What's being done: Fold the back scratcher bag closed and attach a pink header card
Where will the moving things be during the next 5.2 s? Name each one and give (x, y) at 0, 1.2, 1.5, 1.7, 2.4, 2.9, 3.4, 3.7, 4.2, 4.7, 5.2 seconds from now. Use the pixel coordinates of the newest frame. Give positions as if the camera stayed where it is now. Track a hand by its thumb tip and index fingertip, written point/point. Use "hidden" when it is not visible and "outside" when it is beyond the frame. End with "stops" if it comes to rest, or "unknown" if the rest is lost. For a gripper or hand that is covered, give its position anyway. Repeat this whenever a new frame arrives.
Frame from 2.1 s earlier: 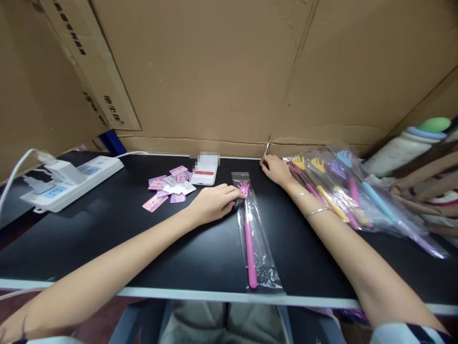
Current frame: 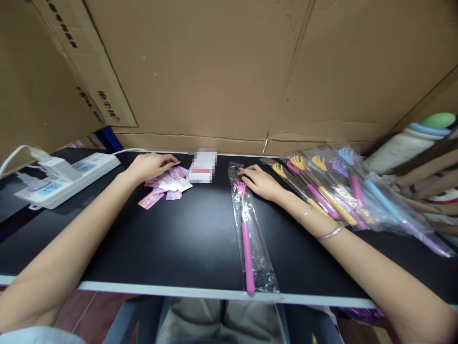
pink back scratcher in clear bag: (248, 231) (247, 230) (247, 231) (247, 232) (250, 243) (249, 243) (249, 243) (248, 241) stops
pink header card with white back: (174, 170) (243, 172) (242, 171) (245, 169) (252, 163) (247, 167) (245, 167) (242, 165) stops
left hand: (175, 165)/(176, 163) (241, 164)/(243, 162) (233, 168)/(231, 165) (233, 168)/(232, 168) (242, 168)/(246, 164) (238, 165)/(242, 163) (243, 167)/(243, 163) (240, 165)/(240, 161) (237, 163)/(238, 160) (235, 162)/(236, 158) (238, 164)/(236, 160)
right hand: (242, 177)/(236, 175) (247, 171)/(246, 177) (247, 170)/(246, 177) (249, 168)/(247, 174) (253, 163)/(252, 165) (248, 166)/(251, 170) (244, 167)/(249, 171) (245, 166)/(248, 171) (242, 176)/(246, 171) (243, 174)/(250, 172) (244, 174)/(251, 169)

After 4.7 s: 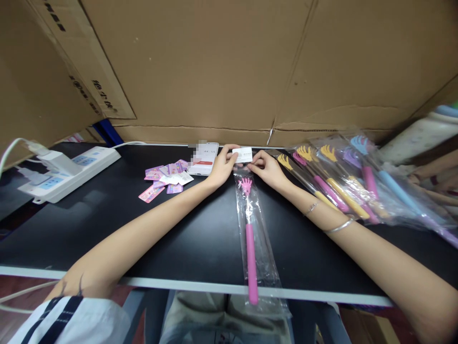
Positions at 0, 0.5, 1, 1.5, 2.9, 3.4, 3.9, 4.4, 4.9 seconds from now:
pink header card with white back: (243, 155) (243, 156) (245, 159) (244, 161) (243, 167) (242, 169) (245, 166) stops
left hand: (238, 153)/(239, 149) (241, 155)/(239, 151) (243, 159)/(243, 154) (239, 154)/(244, 150) (237, 157)/(242, 149) (238, 154)/(242, 150) (242, 155)/(244, 150) (242, 159)/(242, 156) (236, 157)/(242, 159)
right hand: (247, 166)/(254, 164) (247, 166)/(255, 161) (248, 165)/(254, 153) (248, 165)/(251, 157) (247, 168)/(243, 163) (246, 168)/(243, 164) (247, 164)/(248, 160) (249, 163)/(253, 149) (256, 161)/(251, 162)

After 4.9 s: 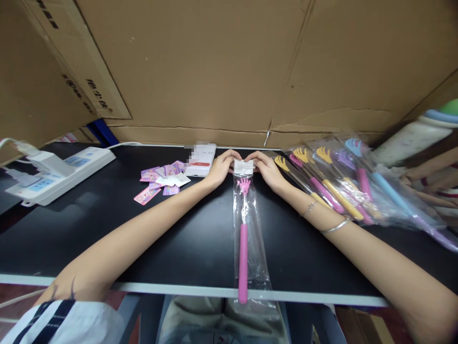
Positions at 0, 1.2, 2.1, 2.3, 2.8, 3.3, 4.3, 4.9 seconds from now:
pink back scratcher in clear bag: (246, 233) (246, 232) (227, 218) (226, 217) (219, 221) (227, 228) (235, 225) (235, 228)
pink header card with white back: (243, 167) (246, 165) (241, 156) (241, 157) (243, 158) stops
left hand: (233, 159)/(239, 161) (243, 168)/(247, 162) (242, 160)/(240, 155) (244, 160)/(240, 158) (246, 163)/(244, 157) (241, 156)/(244, 159) (238, 159)/(241, 156) (236, 157)/(239, 158)
right hand: (253, 162)/(248, 163) (249, 162)/(249, 153) (250, 156)/(249, 159) (247, 158)/(246, 159) (244, 159)/(245, 157) (248, 163)/(250, 155) (251, 156)/(254, 158) (251, 156)/(253, 161)

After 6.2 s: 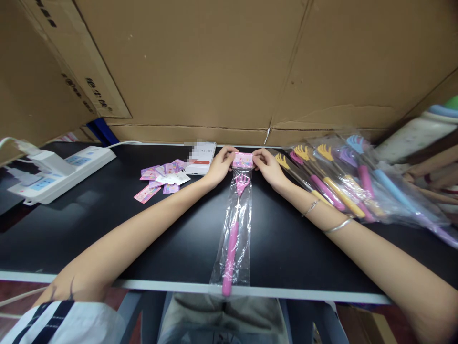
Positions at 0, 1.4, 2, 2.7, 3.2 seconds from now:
pink back scratcher in clear bag: (235, 226) (250, 233) stops

